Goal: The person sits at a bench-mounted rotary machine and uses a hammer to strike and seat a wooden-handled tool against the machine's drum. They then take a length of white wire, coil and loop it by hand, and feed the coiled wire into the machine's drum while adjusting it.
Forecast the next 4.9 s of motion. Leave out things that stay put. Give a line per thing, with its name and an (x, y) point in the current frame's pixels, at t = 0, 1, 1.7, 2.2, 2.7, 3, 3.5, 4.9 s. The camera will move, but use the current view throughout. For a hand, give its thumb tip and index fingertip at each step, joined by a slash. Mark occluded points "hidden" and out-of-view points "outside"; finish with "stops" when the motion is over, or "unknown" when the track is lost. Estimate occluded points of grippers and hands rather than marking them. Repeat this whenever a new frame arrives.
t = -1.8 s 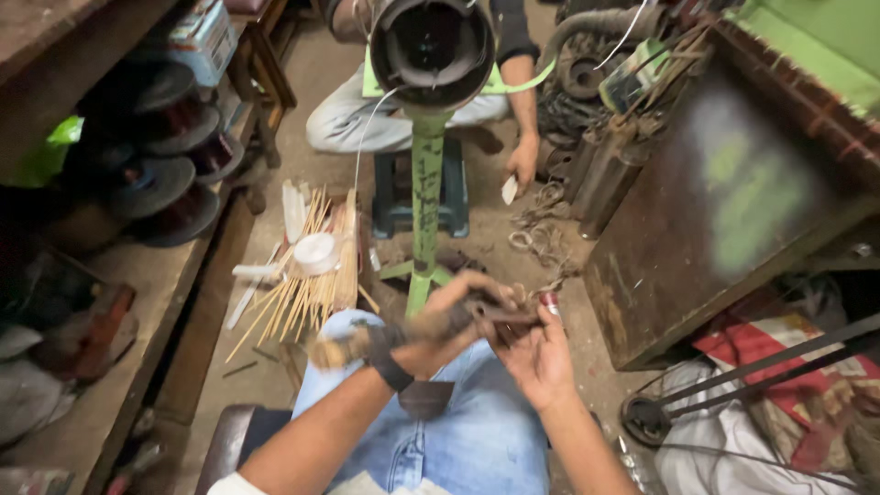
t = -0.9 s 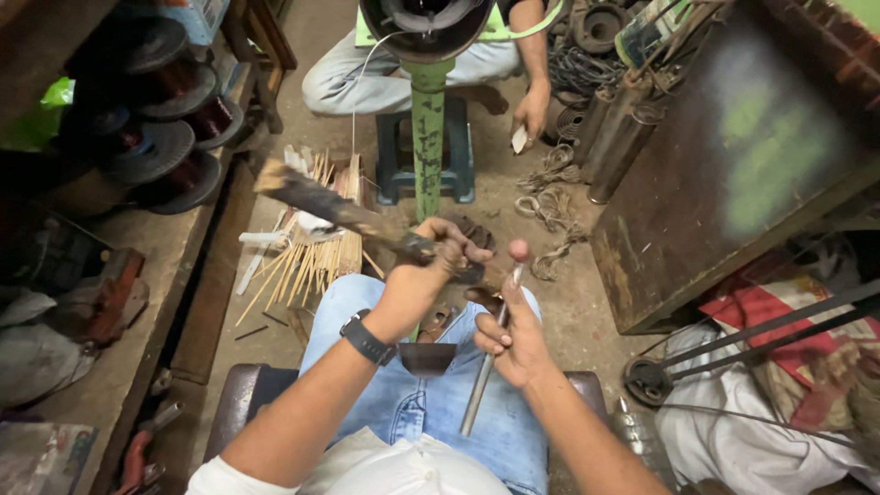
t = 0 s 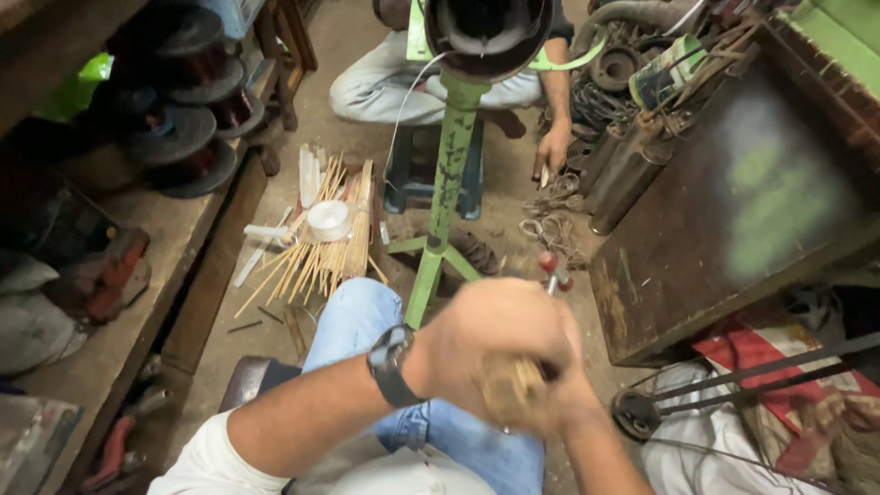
wooden stick wrapped in black tape: (514, 351) (473, 130) (462, 133) (539, 131) (492, 126) (457, 123) (521, 135) (615, 321)
red-tipped mallet with steel handle: (550, 296) hidden (580, 127) (571, 134) (563, 141) (558, 145) (689, 58) (624, 322)
left hand: (549, 415)/(547, 372) (523, 213)/(508, 202) (490, 242)/(490, 215) (628, 224)/(599, 217) (533, 232)/(530, 210) (479, 233)/(469, 214) (592, 228)/(572, 219) (449, 61)/outside
right hand: (537, 297)/(527, 293) (579, 31)/outside (551, 146)/(569, 135) (639, 107)/(645, 73) outside (556, 174)/(573, 148) (644, 82)/(648, 38) (627, 295)/(612, 311)

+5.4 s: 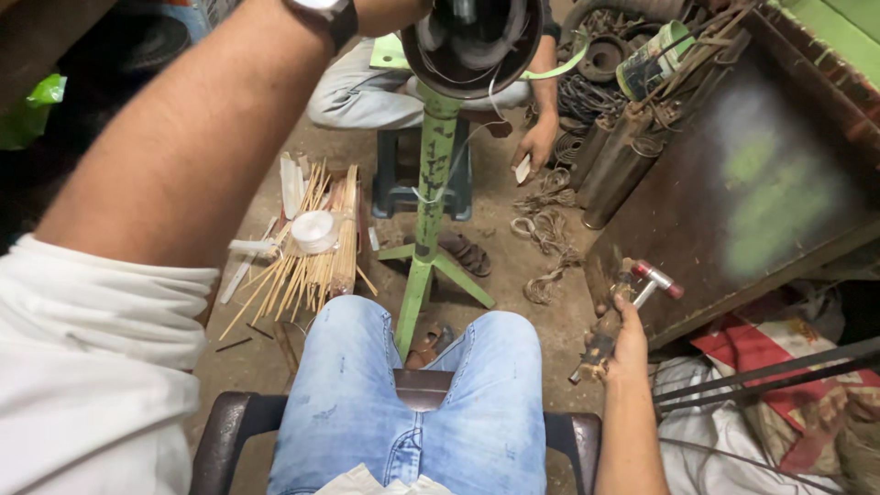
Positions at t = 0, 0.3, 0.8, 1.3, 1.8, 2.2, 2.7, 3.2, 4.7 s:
wooden stick wrapped in black tape: (608, 319) (603, 318) (560, 300) (462, 129) (477, 154) (531, 159) (632, 316) (627, 325) (441, 145)
red-tipped mallet with steel handle: (626, 316) (618, 313) (579, 263) (708, 123) (652, 73) (564, 121) (640, 283) (637, 322) (627, 200)
steel cylindrical motor stator with white leads: (466, 14) (470, 13) (478, 12) (478, 12) (478, 12) (478, 12) (478, 12) (471, 62) outside
right hand: (620, 301)/(613, 305) (614, 298)/(607, 300) (586, 275)/(549, 259) (707, 184)/(734, 115) (649, 114)/(672, 38) (614, 146)/(585, 80) (640, 287)/(626, 253) (638, 307)/(626, 306) (627, 218)/(627, 192)

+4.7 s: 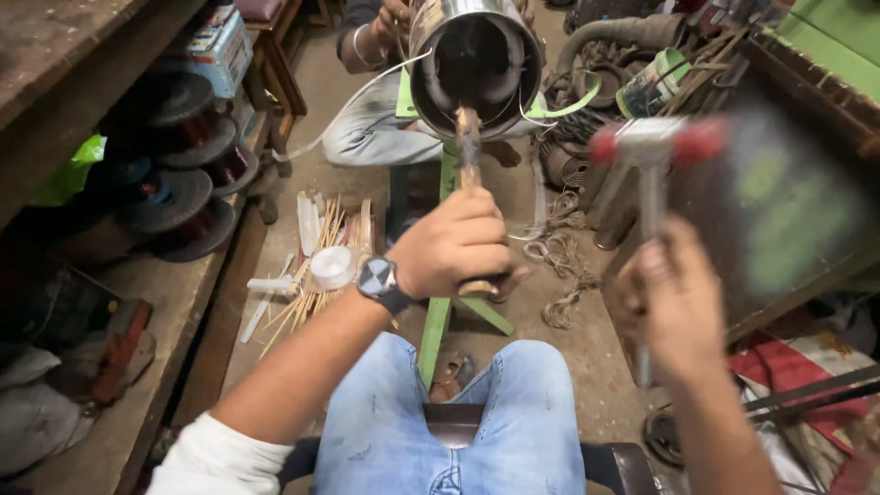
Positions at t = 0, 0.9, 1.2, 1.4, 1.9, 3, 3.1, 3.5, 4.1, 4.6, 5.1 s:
wooden stick wrapped in black tape: (472, 186) (437, 190) (437, 154) (419, 124) (425, 126) (667, 338) (660, 337) (638, 332) (621, 322) (567, 304) (486, 158)
red-tipped mallet with steel handle: (652, 227) (507, 175) (757, 181) (440, 253) (486, 193) (663, 348) (657, 350) (637, 344) (625, 336) (576, 315) (636, 259)
steel cylindrical motor stator with white leads: (474, 58) (474, 58) (474, 58) (474, 58) (474, 58) (472, 64) (446, 62) (455, 45) (481, 22) (491, 46) (491, 46)
left hand: (527, 268)/(492, 264) (467, 302)/(468, 278) (444, 283)/(438, 259) (434, 270)/(433, 241) (422, 250)/(426, 224) (541, 94)/(503, 106) (514, 101)/(475, 112) (327, 39)/(292, 18) (520, 76)/(520, 4) (544, 395)/(598, 344) (526, 315)/(519, 285)
right hand: (654, 244)/(650, 219) (508, 202)/(501, 195) (729, 170)/(693, 157) (438, 235)/(433, 239) (507, 183)/(494, 188) (679, 332)/(654, 338) (672, 331)/(648, 341) (649, 325)/(630, 334) (629, 315)/(617, 321) (580, 311)/(562, 314) (637, 273)/(597, 251)

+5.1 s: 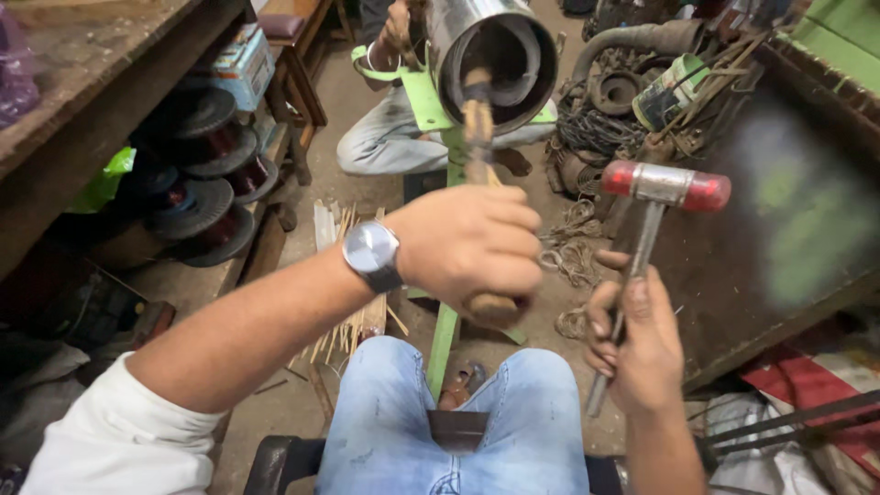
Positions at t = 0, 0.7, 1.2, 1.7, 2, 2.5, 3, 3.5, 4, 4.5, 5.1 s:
wooden stick wrapped in black tape: (480, 168) (460, 173) (452, 129) (471, 186) (451, 173) (550, 228) (667, 342) (648, 336) (614, 334) (514, 202) (546, 206)
red-tipped mallet with steel handle: (638, 268) (653, 179) (443, 312) (789, 194) (706, 199) (612, 204) (667, 346) (653, 343) (614, 327) (698, 201) (602, 114)
steel cylindrical motor stator with white leads: (488, 58) (488, 58) (488, 58) (488, 58) (488, 58) (488, 58) (487, 57) (504, 70) stops
left hand: (519, 322)/(511, 293) (468, 315)/(475, 286) (440, 282)/(458, 248) (499, 300)/(499, 282) (490, 292)/(467, 276) (606, 386)/(612, 366) (481, 97)/(415, 55) (466, 92)/(446, 26) (568, 278)/(618, 230) (597, 321)/(549, 305) (649, 307)/(598, 310)
right hand: (638, 282)/(599, 260) (639, 205)/(608, 202) (435, 253)/(427, 259) (769, 178)/(747, 161) (462, 304)/(463, 294) (613, 227)/(590, 207) (676, 328)/(657, 309) (657, 324)/(646, 323) (617, 305)/(609, 298) (690, 222)/(670, 201) (617, 145)/(631, 129)

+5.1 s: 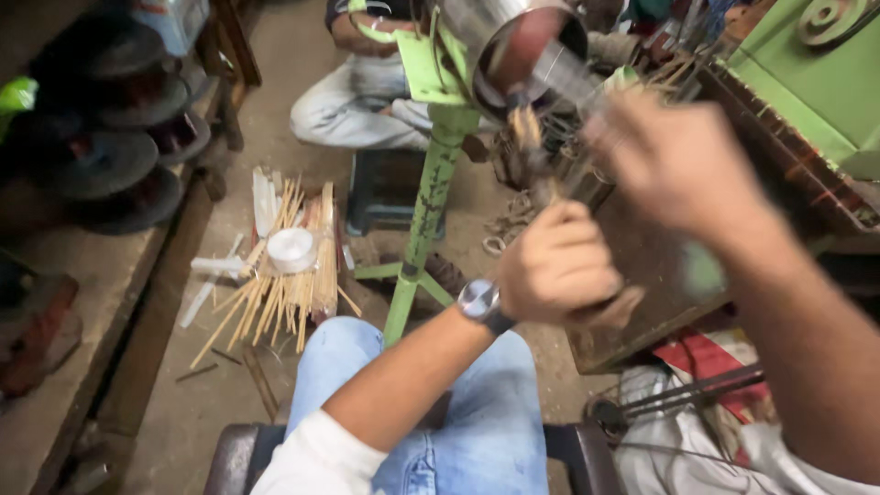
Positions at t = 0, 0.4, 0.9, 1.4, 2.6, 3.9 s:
wooden stick wrapped in black tape: (547, 193) (573, 193) (442, 308) (173, 365) hidden hidden
red-tipped mallet with steel handle: (598, 110) (597, 165) (464, 283) (188, 382) hidden hidden
steel cylindrical motor stator with white leads: (520, 44) (520, 44) (520, 44) (520, 44) (472, 27) (494, 69)
left hand: (636, 290)/(590, 292) (665, 266)/(640, 272) (447, 358)/(428, 299) (192, 420)/(160, 378) (400, 61)/(436, 5) (441, 68)/(444, 54)
right hand: (610, 140)/(621, 127) (618, 200)/(616, 171) (437, 306)/(437, 286) (458, 306)/(458, 283) (546, 316)/(556, 312) (562, 290)/(571, 276)

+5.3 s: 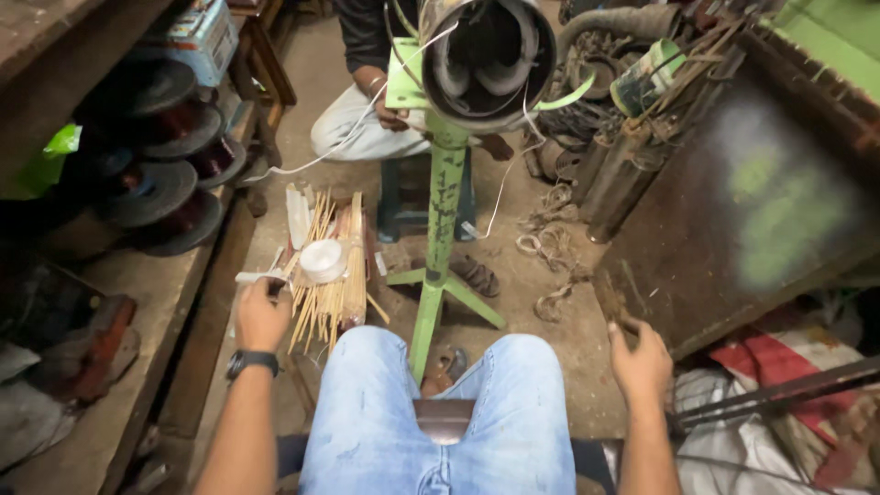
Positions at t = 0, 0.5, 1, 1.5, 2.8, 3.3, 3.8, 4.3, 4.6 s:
bundle of white insulation paper: hidden hidden hidden hidden hidden (349, 78) (349, 78) (372, 178) (395, 236)
left hand: (284, 289)/(279, 281) (287, 293)/(285, 295) (297, 290)/(291, 290) (296, 289)/(291, 290) (345, 331)/(342, 320) (345, 325)/(344, 313) (349, 305)/(347, 301) (362, 190)/(367, 197) (394, 220)/(411, 221)
right hand: (614, 326)/(629, 319) (604, 319)/(613, 315) (596, 316)/(604, 311) (597, 315)/(604, 310) (650, 376)/(659, 375) (671, 381)/(686, 384) (628, 337)/(638, 333) (613, 329)/(622, 325) (596, 330)/(601, 324)

